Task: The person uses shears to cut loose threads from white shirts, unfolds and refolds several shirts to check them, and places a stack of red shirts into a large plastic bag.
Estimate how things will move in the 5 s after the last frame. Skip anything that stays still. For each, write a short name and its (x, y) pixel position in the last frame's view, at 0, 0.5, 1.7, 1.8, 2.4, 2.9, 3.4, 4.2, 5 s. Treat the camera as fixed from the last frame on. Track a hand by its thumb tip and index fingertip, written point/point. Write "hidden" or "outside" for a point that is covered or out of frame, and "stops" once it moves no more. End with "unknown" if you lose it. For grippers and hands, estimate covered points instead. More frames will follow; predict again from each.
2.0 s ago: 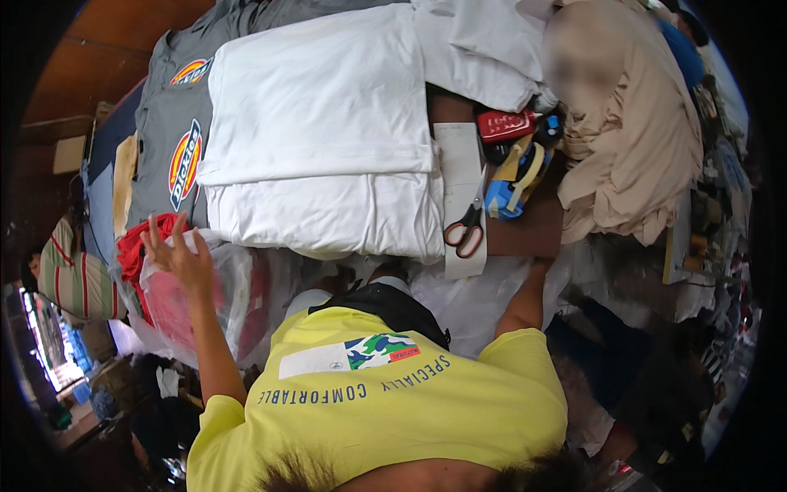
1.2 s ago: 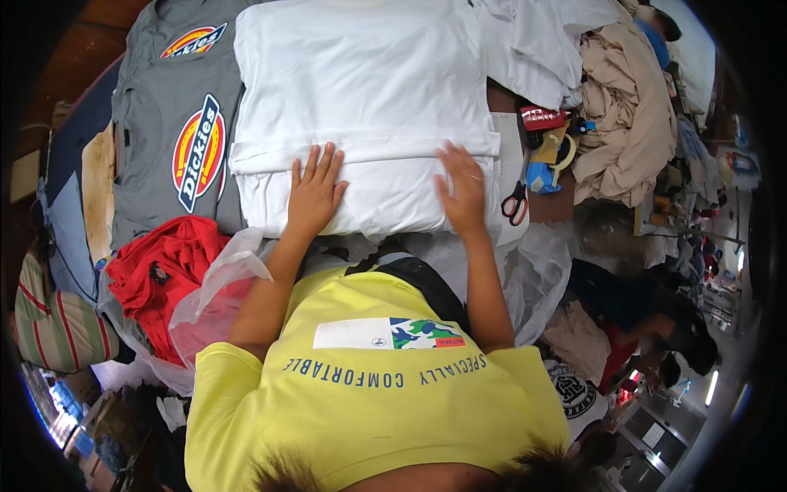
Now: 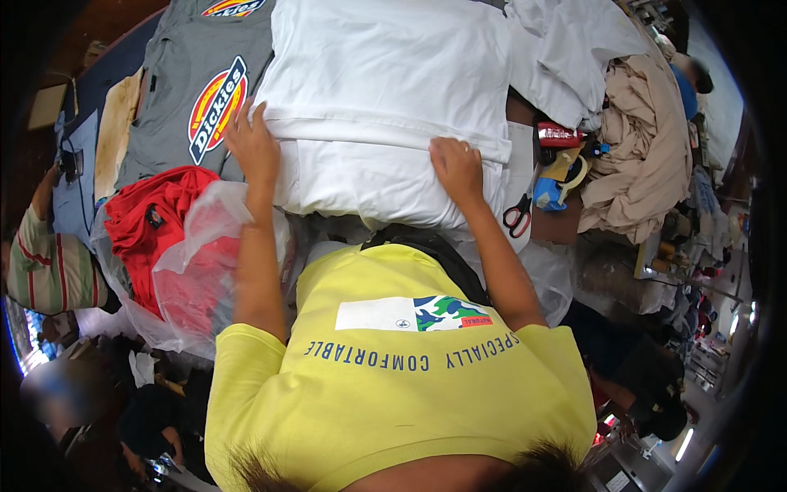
black and red handled shears: (523, 205) hidden (523, 203) (521, 203) (532, 191) (429, 200) (416, 189) (415, 177) (410, 174)
white Dickies tank top: (387, 74) (384, 64) (337, 66) (336, 65) (337, 59) stops
left hand: (271, 123)/(264, 103) (278, 119)/(275, 110) (348, 154)/(343, 162) (346, 151)/(341, 160) (367, 169)/(358, 161) (385, 167)/(377, 134) (384, 175)/(382, 145) (386, 161)/(358, 121) (380, 153)/(356, 115)
right hand: (430, 151)/(436, 134) (425, 139)/(434, 128) (519, 216)/(531, 206) (517, 215)/(530, 204) (504, 209)/(520, 193) (417, 237)/(440, 200) (406, 226)/(427, 187) (405, 216)/(427, 179) (404, 213)/(423, 180)

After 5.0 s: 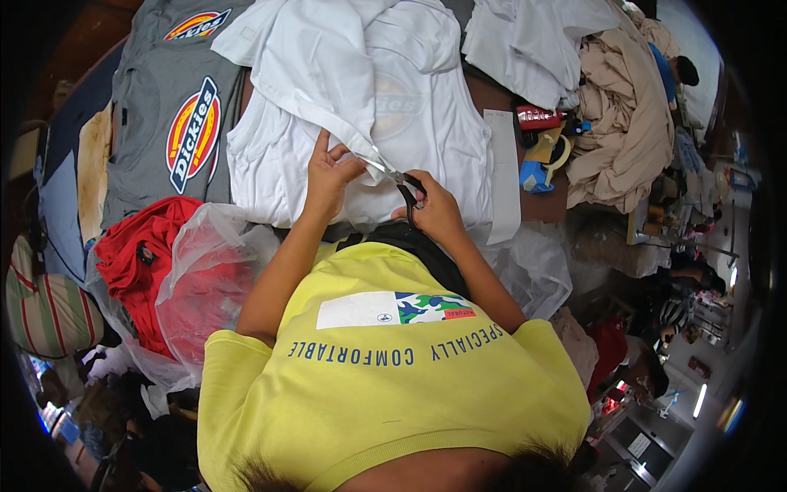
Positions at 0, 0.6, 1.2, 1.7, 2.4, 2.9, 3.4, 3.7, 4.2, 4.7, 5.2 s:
black and red handled shears: (396, 176) (393, 167) (389, 162) (384, 160) (376, 151) (376, 152) (378, 151) (375, 152) (396, 148) (374, 134) (485, 203)
white Dickies tank top: (314, 66) (313, 66) (313, 61) (315, 62) (311, 61) (310, 62) (309, 59) (310, 60) (313, 66) (311, 61) (367, 97)
left hand: (364, 159)/(335, 123) (359, 152)/(335, 120) (349, 142)/(328, 113) (343, 137)/(325, 109) (343, 141)/(324, 109) (345, 142)/(325, 111) (343, 140)/(324, 109) (342, 142)/(323, 111) (345, 141)/(328, 113) (359, 142)/(356, 141) (319, 120)/(319, 114)
right hand: (395, 215)/(410, 179) (386, 203)/(405, 169) (382, 199)/(402, 165) (381, 195)/(398, 165) (371, 190)/(391, 150) (371, 187)/(389, 157) (370, 191)/(391, 152) (370, 190)/(389, 155) (379, 175)/(398, 155) (366, 166)/(381, 141) (462, 226)/(475, 206)

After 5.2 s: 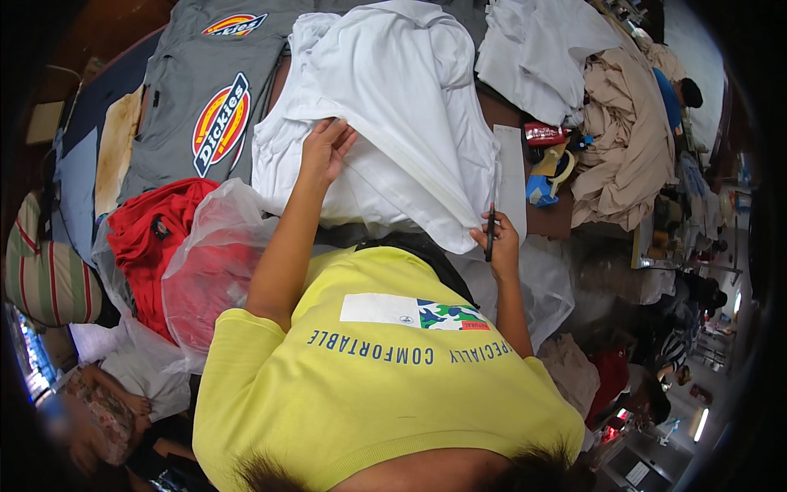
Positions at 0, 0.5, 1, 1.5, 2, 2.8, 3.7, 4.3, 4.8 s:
black and red handled shears: (492, 212) (500, 227) (474, 192) (396, 174) (401, 177) (409, 175) (517, 191) (523, 201) (523, 201)
white Dickies tank top: (387, 105) (398, 118) (392, 116) (389, 113) (385, 108) (388, 109) (433, 128) (431, 110) (410, 151)
left hand: (342, 121)/(341, 116) (352, 146)/(357, 145) (365, 163)/(365, 156) (360, 165)/(360, 157) (365, 163)/(363, 155) (360, 162)/(360, 155) (400, 207)/(402, 189) (383, 165)/(387, 162) (343, 267)/(352, 265)
right hand: (470, 233)/(482, 214) (484, 245)/(495, 229) (458, 211)/(473, 184) (399, 203)/(410, 174) (403, 206)/(415, 183) (404, 197)/(419, 173) (520, 205)/(523, 203) (412, 172)/(412, 144) (422, 96)/(431, 72)

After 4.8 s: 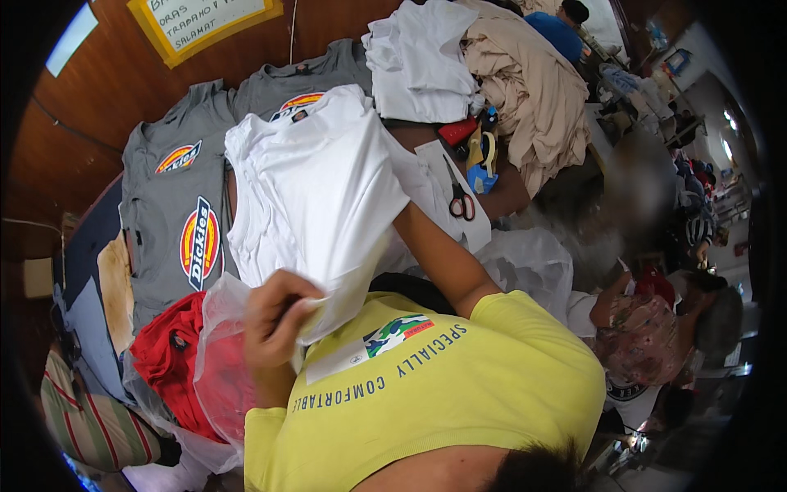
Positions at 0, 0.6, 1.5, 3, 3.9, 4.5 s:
white Dickies tank top: (334, 197) (348, 179) (335, 214) (317, 189) (304, 178) (299, 181)
left hand: (310, 293)/(317, 290) (332, 210)/(327, 200) (294, 234)/(288, 228) (148, 142)/(157, 135) (249, 233)/(241, 224) (150, 213)/(142, 194)
right hand: (335, 154)/(333, 132) (364, 183)/(362, 163) (365, 222)/(361, 205) (412, 76)/(408, 51) (371, 166)/(365, 147) (418, 97)/(410, 97)

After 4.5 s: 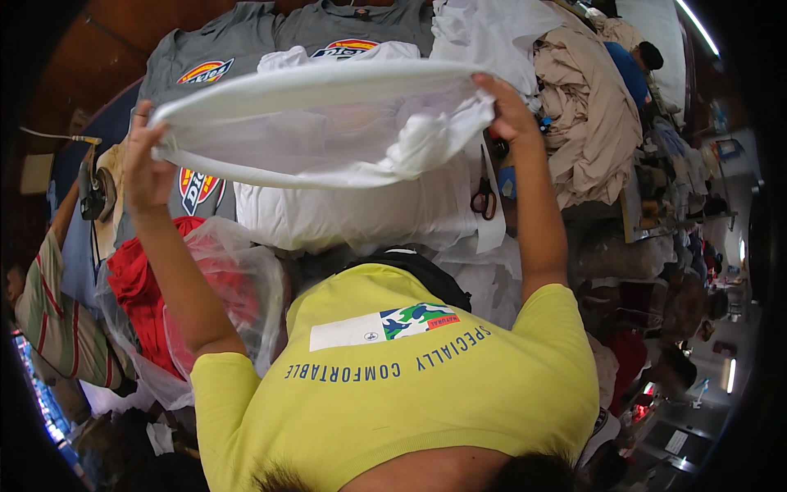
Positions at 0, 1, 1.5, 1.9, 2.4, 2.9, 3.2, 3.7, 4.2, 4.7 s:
white Dickies tank top: (326, 129) (327, 114) (333, 108) (341, 128) (347, 142) (351, 164) (350, 168) (346, 168) (347, 164) (354, 156)
left hand: (153, 129)/(151, 106) (107, 118)/(126, 74) (123, 24)/outside unknown
right hand: (478, 80)/(469, 77) (562, 43)/(552, 25) outside unknown

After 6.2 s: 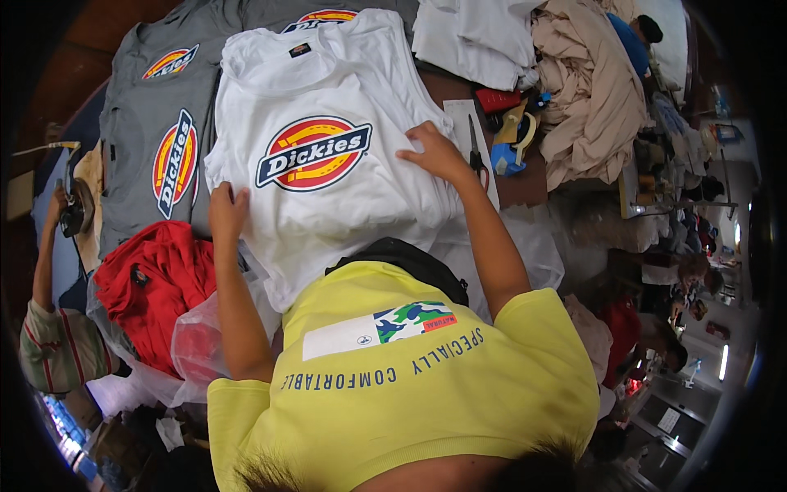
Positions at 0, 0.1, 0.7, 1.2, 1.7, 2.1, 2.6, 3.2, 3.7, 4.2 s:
white Dickies tank top: (326, 166) (320, 165) (342, 214) (347, 214) (348, 213) (356, 215) (445, 277) (397, 252) (328, 179) (331, 179)
left hand: (237, 192)/(226, 189) (240, 183)/(234, 170) (251, 257)/(240, 241) (364, 122)/(351, 117) (330, 156)/(329, 145) (289, 178)/(293, 180) (321, 211)/(338, 231) (285, 262)/(309, 269) (213, 125)/(222, 115) (233, 121)/(225, 113)
right hand: (405, 150)/(410, 136) (391, 160)/(395, 148) (468, 188)/(468, 190) (369, 159)/(372, 137) (444, 153)/(426, 153) (450, 183)/(443, 149) (558, 304)/(580, 289) (536, 251)/(528, 230) (425, 85)/(409, 86) (422, 90)/(412, 92)

